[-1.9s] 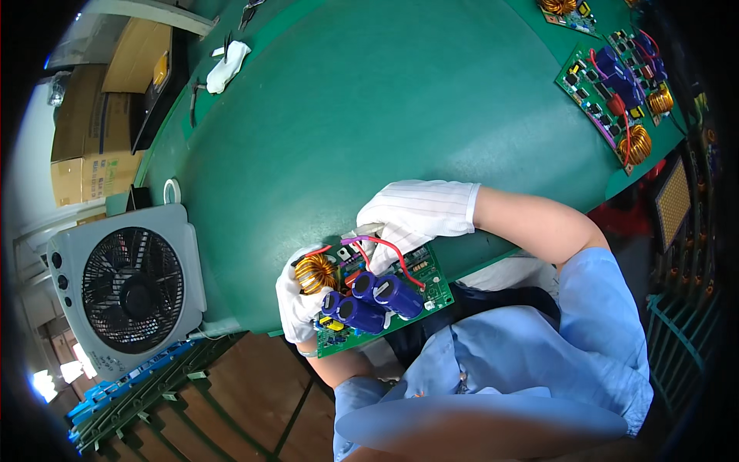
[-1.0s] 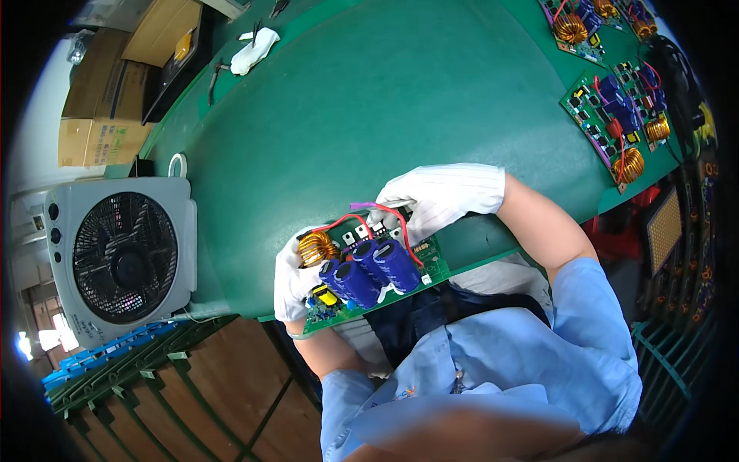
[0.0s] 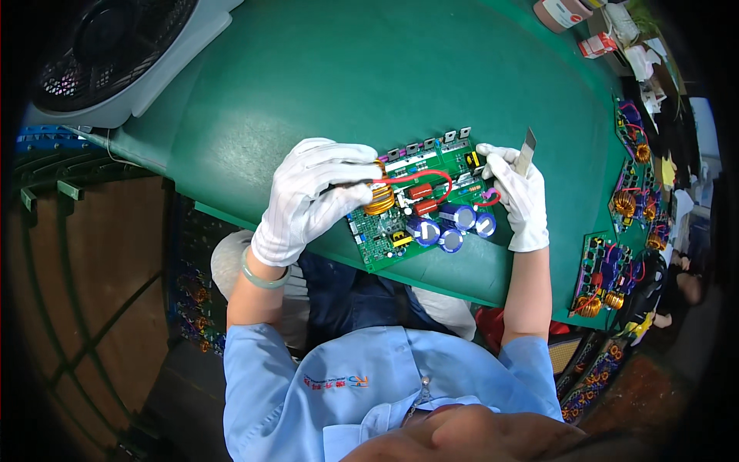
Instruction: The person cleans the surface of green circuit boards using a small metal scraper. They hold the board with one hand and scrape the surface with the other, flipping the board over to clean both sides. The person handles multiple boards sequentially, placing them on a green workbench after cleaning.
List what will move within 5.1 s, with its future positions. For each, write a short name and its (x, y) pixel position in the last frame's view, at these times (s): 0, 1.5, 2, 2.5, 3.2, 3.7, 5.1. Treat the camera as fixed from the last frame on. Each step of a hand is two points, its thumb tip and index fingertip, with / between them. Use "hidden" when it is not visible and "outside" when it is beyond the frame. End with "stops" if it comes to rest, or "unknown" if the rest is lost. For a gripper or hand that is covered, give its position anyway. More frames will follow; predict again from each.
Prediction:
green circuit board with blue capacitors and copper coil: (416, 202) (420, 206) (418, 208) (416, 212) (404, 158) (383, 152) (328, 152)
small metal scraper blade: (525, 152) (523, 192) (552, 161) (543, 149) (538, 180) (527, 176) (457, 183)
left hand: (373, 195)/(373, 172) (382, 211)/(392, 178) (383, 207)/(398, 184) (369, 204)/(380, 179) (335, 176)/(356, 157) (321, 174)/(339, 157) (273, 185)/(264, 167)
right hand: (492, 154)/(484, 149) (490, 229)/(487, 191) (523, 177)/(512, 153) (521, 153)/(507, 138) (499, 179)/(489, 155) (499, 177)/(478, 159) (463, 193)/(460, 190)

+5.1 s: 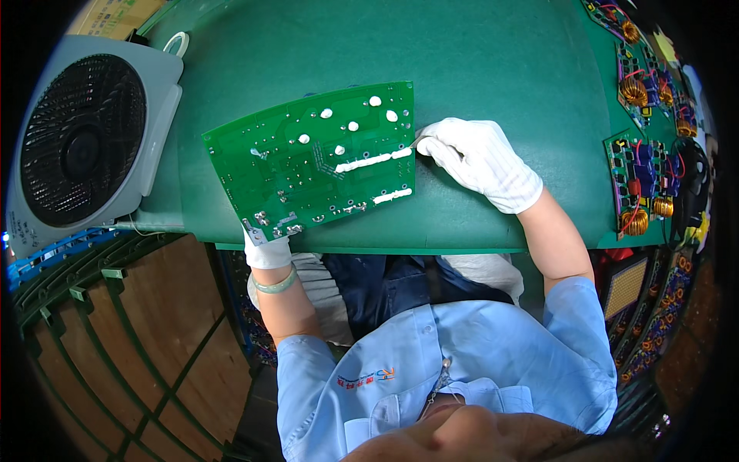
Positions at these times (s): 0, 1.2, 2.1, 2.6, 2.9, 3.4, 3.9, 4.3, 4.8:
green circuit board with blue capacitors and copper coil: (319, 159) (317, 154) (316, 154) (303, 139) (305, 140) (309, 137) stops
small metal scraper blade: (419, 140) (514, 63) (456, 67) (371, 171) (369, 171) (372, 172) (374, 169) (374, 182) hidden
left hand: (283, 209)/(269, 197) (249, 204)/(256, 184) (268, 173)/(271, 151) (292, 187)/(281, 166) (296, 184)/(276, 161) (291, 183)/(275, 163) (298, 184)/(277, 164) (275, 185)/(276, 165) (267, 179)/(278, 159)
right hand: (427, 147)/(428, 145) (474, 64)/(489, 48) (444, 84)/(444, 60) (386, 181)/(390, 173) (382, 180)/(391, 173) (384, 184)/(389, 179) (384, 177)/(389, 170) (389, 189)/(387, 181) (431, 131)/(463, 144)

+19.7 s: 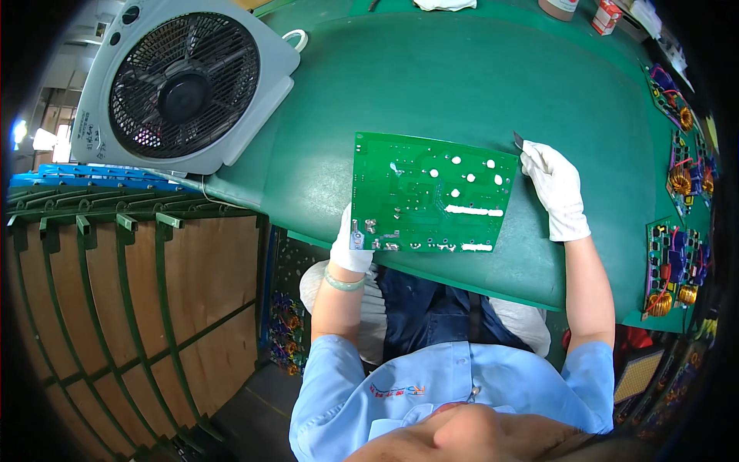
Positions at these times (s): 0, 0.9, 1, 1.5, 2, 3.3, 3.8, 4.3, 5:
green circuit board with blue capacitors and copper coil: hidden hidden hidden hidden hidden (416, 195) (410, 186) (265, 259) (299, 273)
small metal scraper blade: (521, 143) (524, 143) (524, 143) (524, 143) (525, 142) (537, 136) hidden hidden hidden
right hand: (528, 159)/(524, 148) (531, 160)/(528, 148) (531, 160)/(527, 148) (530, 157)/(528, 148) (530, 156)/(529, 146) (533, 151)/(535, 142) (548, 139)/(543, 127) (563, 121)/(562, 109) (577, 113)/(575, 97)

